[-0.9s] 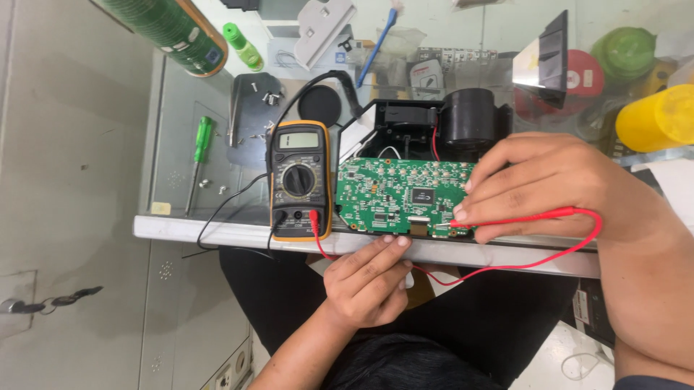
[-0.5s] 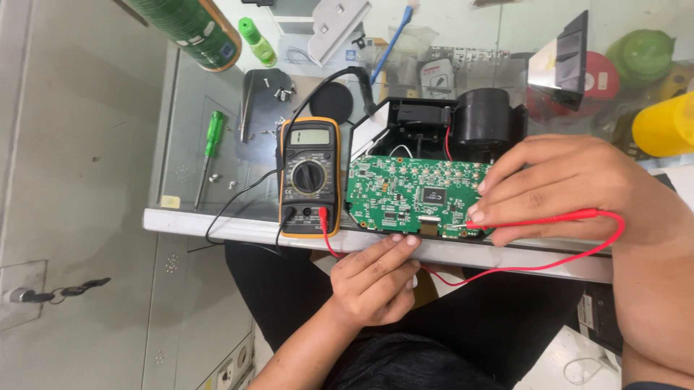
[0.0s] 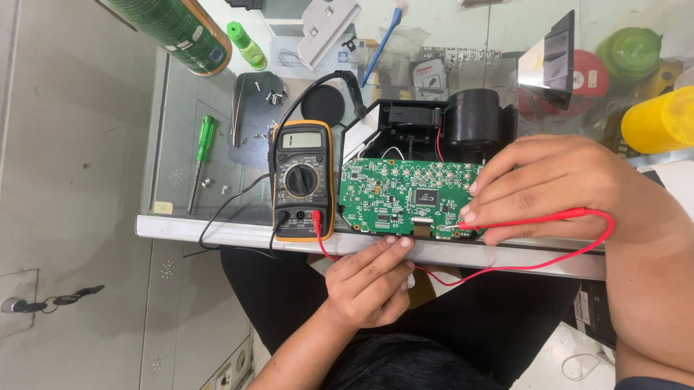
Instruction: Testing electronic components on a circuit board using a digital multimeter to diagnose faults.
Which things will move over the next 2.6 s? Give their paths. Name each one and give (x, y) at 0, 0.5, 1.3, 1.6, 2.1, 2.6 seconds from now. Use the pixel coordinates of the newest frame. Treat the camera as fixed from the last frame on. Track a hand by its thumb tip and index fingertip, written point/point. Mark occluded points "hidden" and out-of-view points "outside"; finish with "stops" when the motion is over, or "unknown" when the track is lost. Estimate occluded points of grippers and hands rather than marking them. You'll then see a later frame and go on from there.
red multimeter test probe: (523, 221) (525, 221) (549, 204) (556, 200) (545, 205) (547, 203)
right hand: (484, 246)/(467, 223) (486, 248)/(470, 224) (502, 232)/(492, 207) (511, 225)/(499, 205) (506, 225)/(488, 206) (506, 226)/(490, 206)

